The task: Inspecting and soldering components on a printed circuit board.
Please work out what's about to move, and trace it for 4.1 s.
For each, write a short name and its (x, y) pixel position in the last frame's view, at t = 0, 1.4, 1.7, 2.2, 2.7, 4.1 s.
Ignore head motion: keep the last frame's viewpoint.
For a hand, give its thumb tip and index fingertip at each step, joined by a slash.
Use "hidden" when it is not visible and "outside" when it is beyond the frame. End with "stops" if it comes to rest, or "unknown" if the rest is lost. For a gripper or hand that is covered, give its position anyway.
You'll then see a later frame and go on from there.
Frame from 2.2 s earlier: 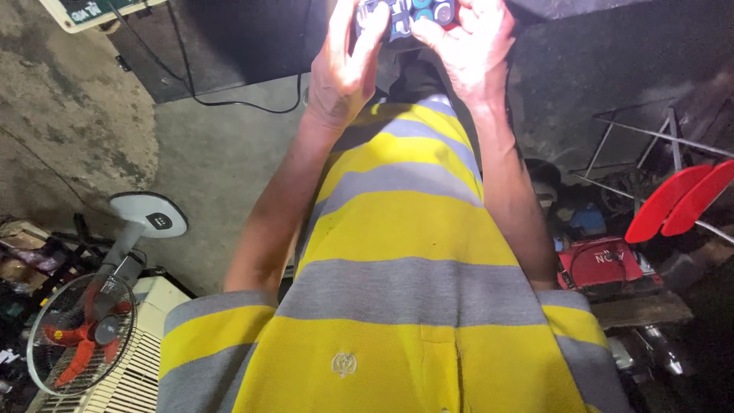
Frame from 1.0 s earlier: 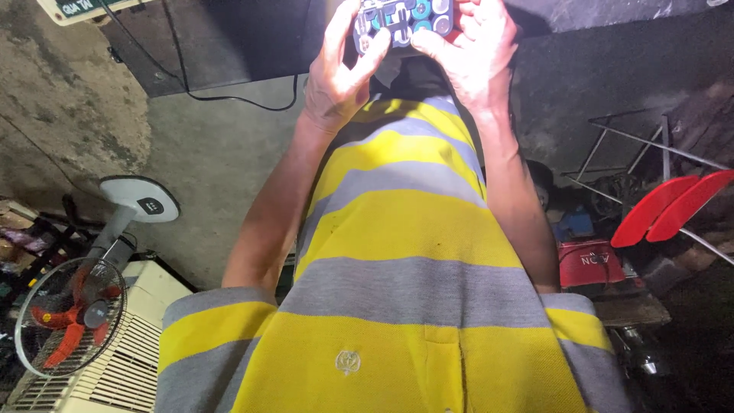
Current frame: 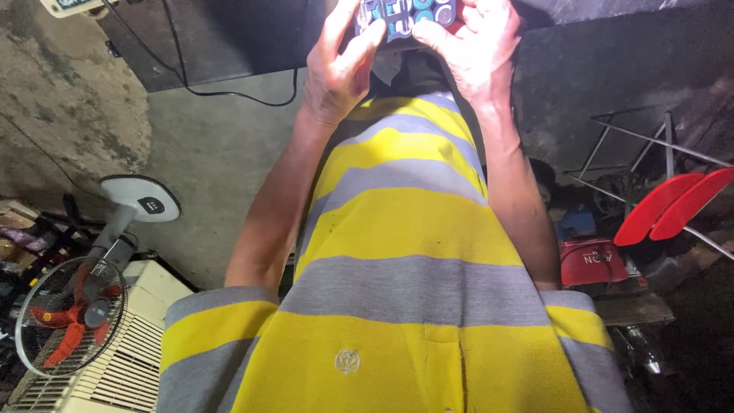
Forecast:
left hand: (379, 40)/(378, 26) (379, 35)/(380, 6) (368, 27)/outside (355, 27)/(348, 24) (369, 32)/(360, 34) (366, 30)/(355, 32)
right hand: (418, 30)/outside (432, 36)/(454, 11) (427, 40)/(454, 3) (434, 35)/outside (437, 34)/outside (384, 103)/(400, 107)

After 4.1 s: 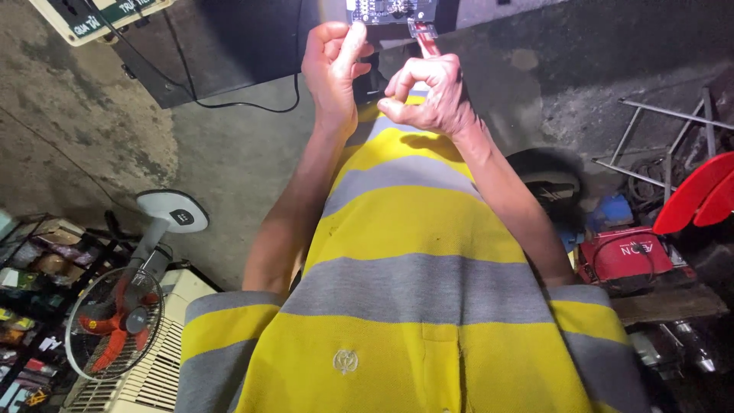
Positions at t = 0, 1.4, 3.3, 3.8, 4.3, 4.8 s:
battery pack with black circuit board: (392, 10) (386, 9) outside (420, 4) (433, 2) outside
left hand: (359, 29)/(350, 32) (360, 28)/(363, 54) outside (373, 10)/outside (385, 12)/(390, 1) (391, 11)/(391, 7)
right hand: (382, 101)/(398, 104) (373, 80)/(386, 87) (420, 34)/(427, 31) (438, 42)/outside (422, 49)/outside (427, 50)/outside

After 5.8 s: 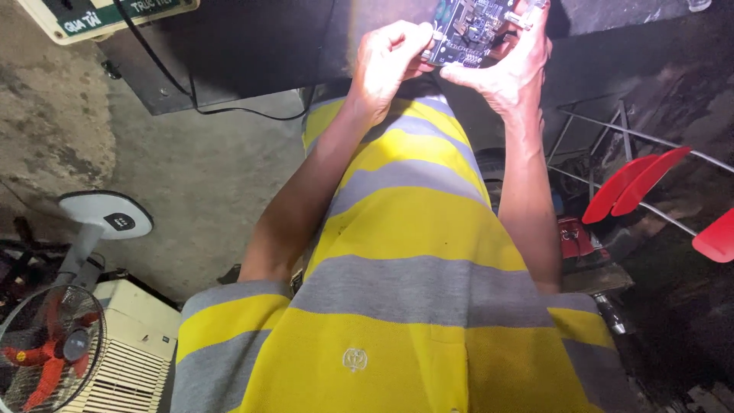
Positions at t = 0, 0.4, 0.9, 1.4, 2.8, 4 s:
battery pack with black circuit board: (470, 30) (467, 29) (472, 24) (504, 34) stops
left hand: (427, 35)/(432, 43) (426, 42)/(430, 50) (412, 41)/(415, 33) (404, 37)/(412, 65) (388, 31)/(399, 72) (389, 93)/(394, 101)
right hand: (444, 67)/outside (450, 64)/outside (451, 63)/outside (601, 46)/(634, 29) (666, 4)/(650, 4) outside

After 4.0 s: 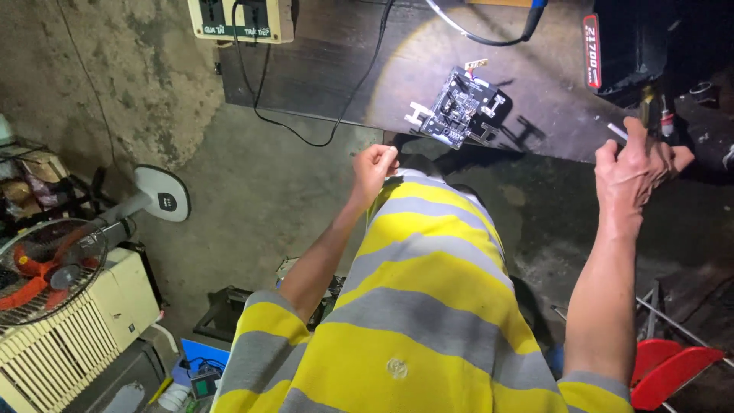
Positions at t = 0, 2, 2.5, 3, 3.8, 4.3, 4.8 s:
blue-handled soldering iron: (536, 14) hidden hidden (382, 120) (415, 157) (555, 234) (574, 228)

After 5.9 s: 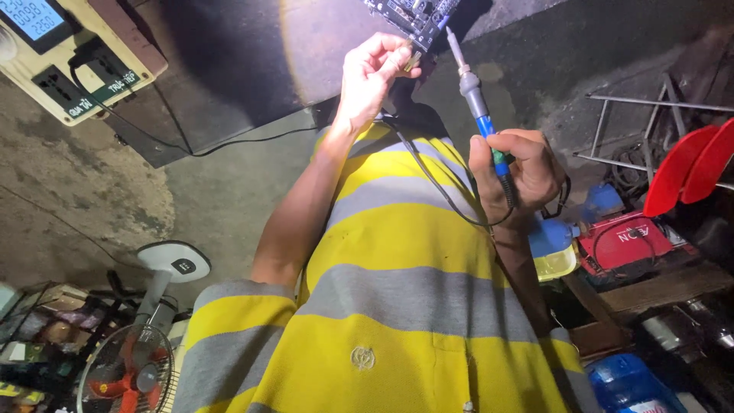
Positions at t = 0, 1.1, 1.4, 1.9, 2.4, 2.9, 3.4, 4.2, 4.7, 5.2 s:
battery pack with black circuit board: (415, 14) (414, 14) (415, 15) (414, 15) (414, 15) (413, 18) (416, 23) (415, 24) (414, 25) (417, 30)
blue-handled soldering iron: (476, 103) (443, 106) (440, 104) stops
right hand: (478, 137)/(492, 142) (450, 133)/(454, 121) (447, 130)/(450, 118) (445, 126)/(448, 115) (446, 126)/(449, 115) (444, 126)/(448, 116) (435, 123)/(445, 121) (426, 121)/(441, 120) (427, 122)/(441, 123) (427, 122)/(439, 125)

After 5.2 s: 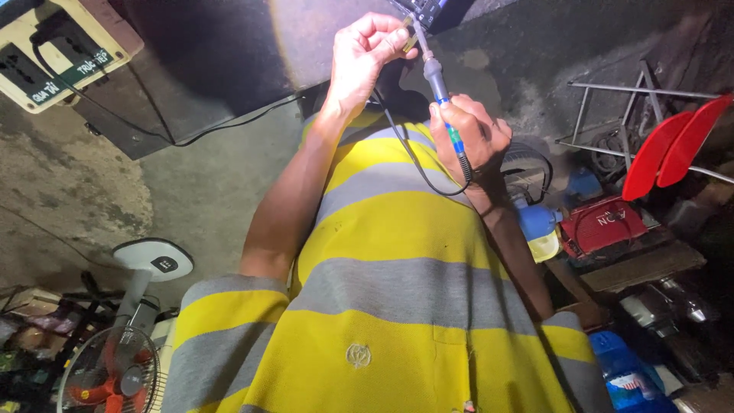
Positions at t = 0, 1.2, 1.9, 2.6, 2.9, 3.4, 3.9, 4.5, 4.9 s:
blue-handled soldering iron: (439, 87) (436, 85) (438, 87) (438, 86) (438, 85) (438, 86) (437, 86) (436, 85) (475, 92)
right hand: (431, 107)/(444, 110) (430, 108)/(444, 114) (431, 107)/(444, 114) (431, 107)/(445, 113) (431, 107)/(445, 115) (433, 106)/(445, 116) (430, 108)/(443, 114) (432, 106)/(445, 116) (473, 112)/(487, 122)

